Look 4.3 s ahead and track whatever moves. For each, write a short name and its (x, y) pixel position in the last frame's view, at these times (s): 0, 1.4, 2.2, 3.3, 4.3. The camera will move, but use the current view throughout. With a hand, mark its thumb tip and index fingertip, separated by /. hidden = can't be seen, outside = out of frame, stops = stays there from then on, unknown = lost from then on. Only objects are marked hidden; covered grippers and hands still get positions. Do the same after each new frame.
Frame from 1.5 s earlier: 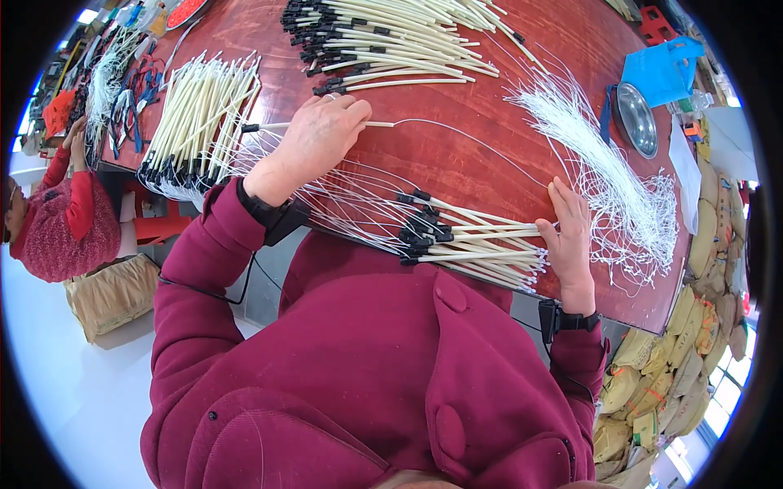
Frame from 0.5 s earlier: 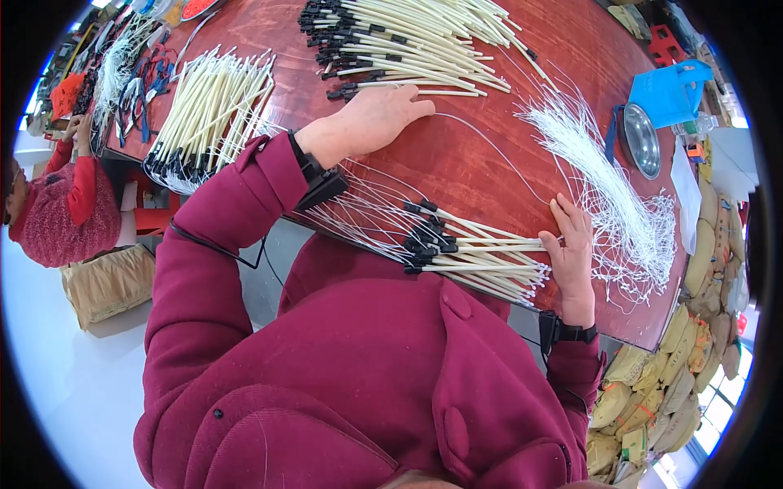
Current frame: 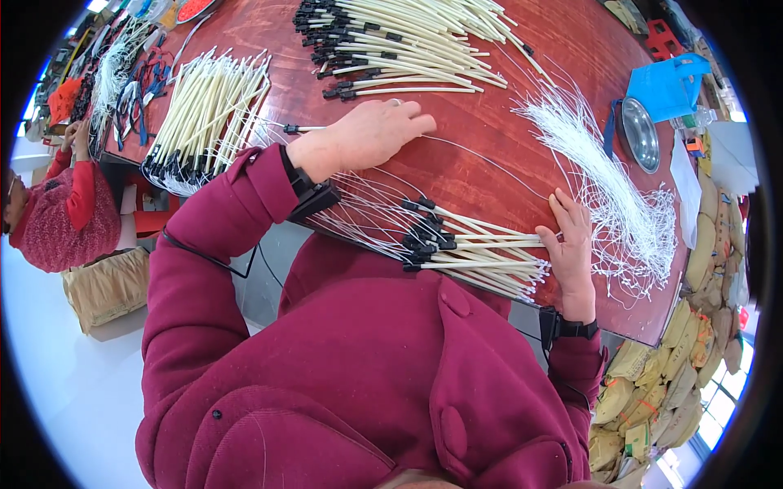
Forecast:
cream plastic tube with black tip: (352, 130) (449, 147) (462, 157) (471, 145) (452, 151)
thin white string: (475, 153) (519, 188) hidden hidden hidden
left hand: (403, 133)/(420, 127) (477, 160)/(480, 154) (482, 175)/(487, 166) (496, 173)/(499, 161) (469, 182)/(485, 175)
right hand: (536, 227)/(553, 198) (525, 222)/(533, 189) (527, 206)/(539, 179) (526, 200)/(543, 160) (522, 205)/(523, 197)

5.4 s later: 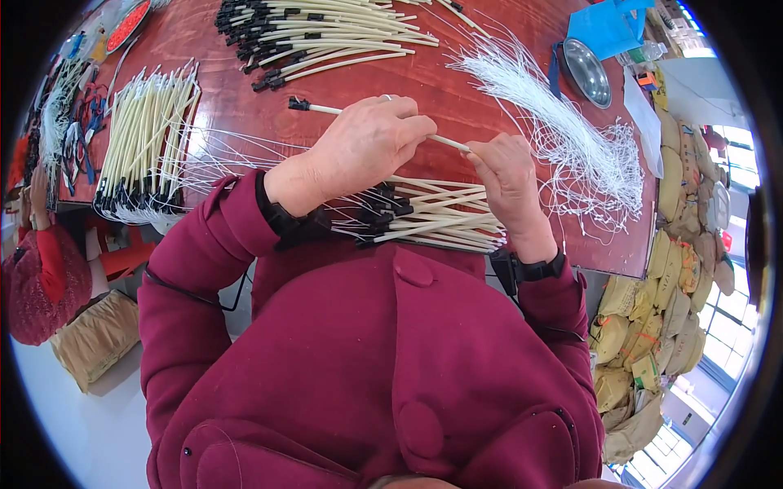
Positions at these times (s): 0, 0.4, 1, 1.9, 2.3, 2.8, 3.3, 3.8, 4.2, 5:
cream plastic tube with black tip: (382, 121) (381, 121) (399, 120) (424, 183) (424, 179) (442, 189) hidden hidden hidden hidden
thin white string: hidden hidden hidden hidden hidden hidden (509, 118) (523, 141) (524, 139) (497, 133)
left hand: (417, 141)/(424, 134) (409, 146)/(428, 134) (404, 121)/(414, 79) (87, 127)/(86, 133) (195, 96)/(186, 80) (412, 213)/(421, 174) (471, 133)/(475, 117) (499, 112)/(505, 108) (493, 128)/(495, 123) (442, 124)/(445, 125)
right hand: (469, 157)/(468, 150) (468, 159)/(467, 156) (468, 154)/(468, 151) (503, 205)/(500, 192) (490, 209)/(489, 178) (493, 195)/(495, 170) (504, 156)/(512, 140) (543, 150)/(548, 130) (541, 150)/(546, 130) (529, 169)/(537, 142)

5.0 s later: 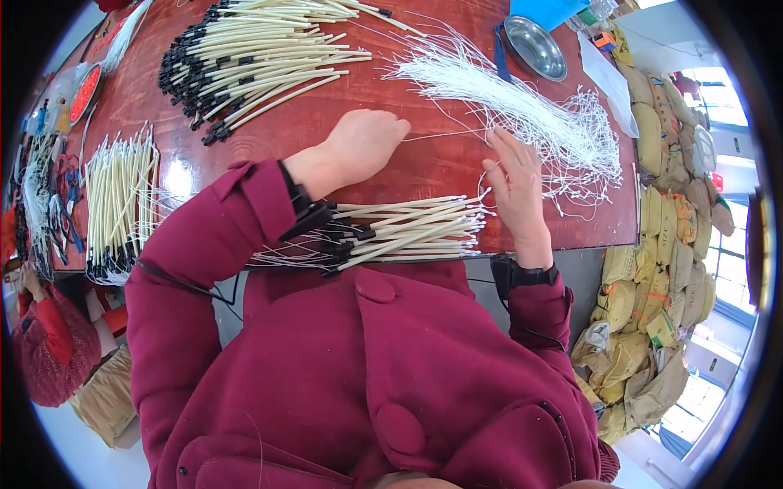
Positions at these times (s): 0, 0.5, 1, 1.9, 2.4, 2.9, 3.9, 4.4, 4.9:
thin white string: (447, 134) (395, 152) (368, 146) (369, 149) (363, 148) (367, 149) (430, 158) (275, 145) (263, 194)
cream plastic tube with black tip: hidden (275, 103) (275, 103) (252, 120) (208, 168) (215, 165) (362, 152) (362, 154) (385, 194)
left hand: (391, 137)/(394, 137) (332, 159)/(332, 157) (293, 149)/(279, 151) (280, 113)/(282, 106) (238, 161)/(237, 154) (245, 159)/(244, 152) (290, 145)/(279, 136) (234, 134)/(231, 128) (200, 171)/(192, 152)
right hand: (488, 163)/(491, 133) (446, 176)/(450, 140) (451, 177)/(452, 144) (458, 177)/(454, 148) (453, 178)/(452, 148) (453, 177)/(452, 148) (421, 170)/(419, 128) (421, 157)/(422, 158) (451, 186)/(455, 175)

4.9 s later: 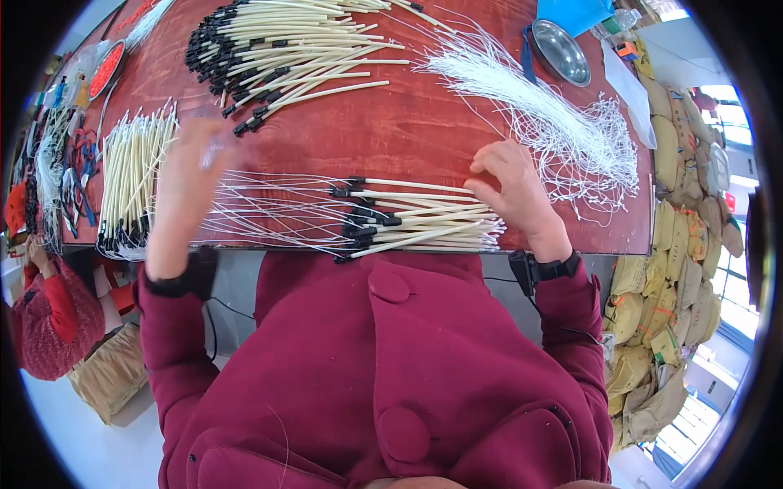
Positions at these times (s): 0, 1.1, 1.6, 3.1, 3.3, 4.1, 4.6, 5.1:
thin white string: hidden (435, 125) (418, 133) (401, 140) (403, 139) (402, 140) (405, 148) (403, 141)
left hand: (225, 149)/(218, 130) (408, 105)/(411, 83) (351, 124)/(344, 120) (274, 140)/(279, 133) (277, 139)/(284, 132) (276, 135)/(283, 127) (280, 133)/(286, 126) (278, 129)/(285, 123)
right hand: (475, 181)/(480, 171) (475, 180)/(477, 151) (487, 176)/(488, 145) (486, 172)/(489, 146) stops

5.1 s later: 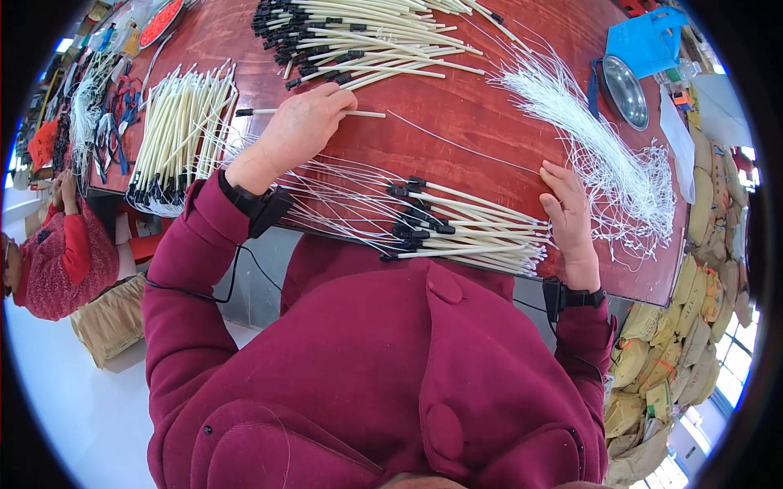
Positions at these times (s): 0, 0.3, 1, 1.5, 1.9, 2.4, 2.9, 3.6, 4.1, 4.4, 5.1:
thin white string: (462, 148) (463, 148) (464, 149) (465, 150) (440, 141) (402, 129) (357, 118) hidden hidden hidden hidden
cream plastic tube with black tip: (311, 111) (310, 105) (315, 91) (318, 108) (438, 142) (437, 146) (441, 152) (481, 203) hidden hidden hidden
thin white string: hidden hidden hidden hidden hidden hidden hidden hidden (559, 169) (506, 157) (449, 151)
left hand: (341, 111)/(349, 107) (341, 105)/(348, 101) (347, 96)/(353, 92) (347, 115)/(357, 110) (470, 156)/(478, 152) (371, 116)/(366, 110) (318, 94)/(313, 95) (419, 173)/(419, 154) (554, 143)/(552, 132) (449, 134)/(457, 130) (358, 133)/(361, 130)

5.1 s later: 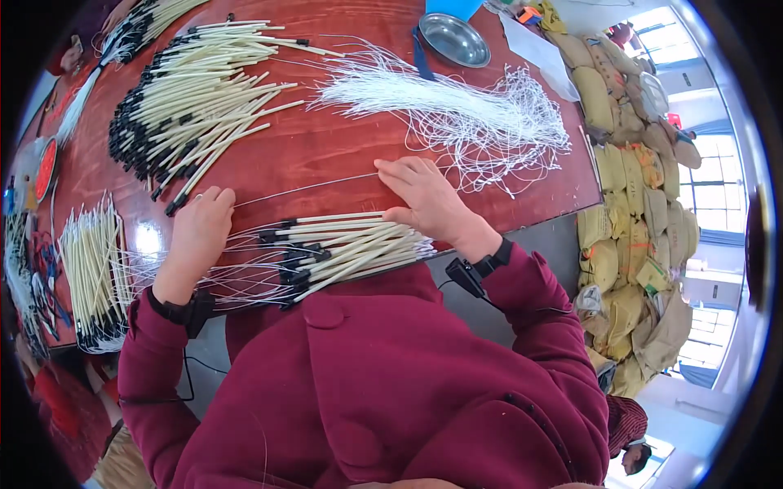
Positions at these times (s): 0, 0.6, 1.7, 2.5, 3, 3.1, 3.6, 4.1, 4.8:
thin white string: (306, 186) (305, 184) (301, 191) (295, 184) (311, 179) (332, 175) (274, 194) (217, 217) hidden
cream plastic tube with black tip: hidden hidden (167, 252) (171, 258) (203, 223) (244, 196) (284, 182) (335, 199) hidden
left hand: (228, 208)/(228, 204) (232, 213)/(228, 206) (188, 235)/(187, 232) (191, 239)/(190, 239) (226, 208)/(226, 203) (272, 188)/(274, 182) (224, 181)/(203, 161) (111, 226)/(109, 223) (361, 147)/(357, 137)
right hand: (383, 218)/(382, 173) (395, 197)/(390, 159) (395, 188)/(389, 166) (396, 186)/(387, 167) (386, 196)/(379, 171) (372, 205)/(365, 172) (348, 189)/(329, 155) (384, 186)/(385, 183) (396, 148)/(404, 121)

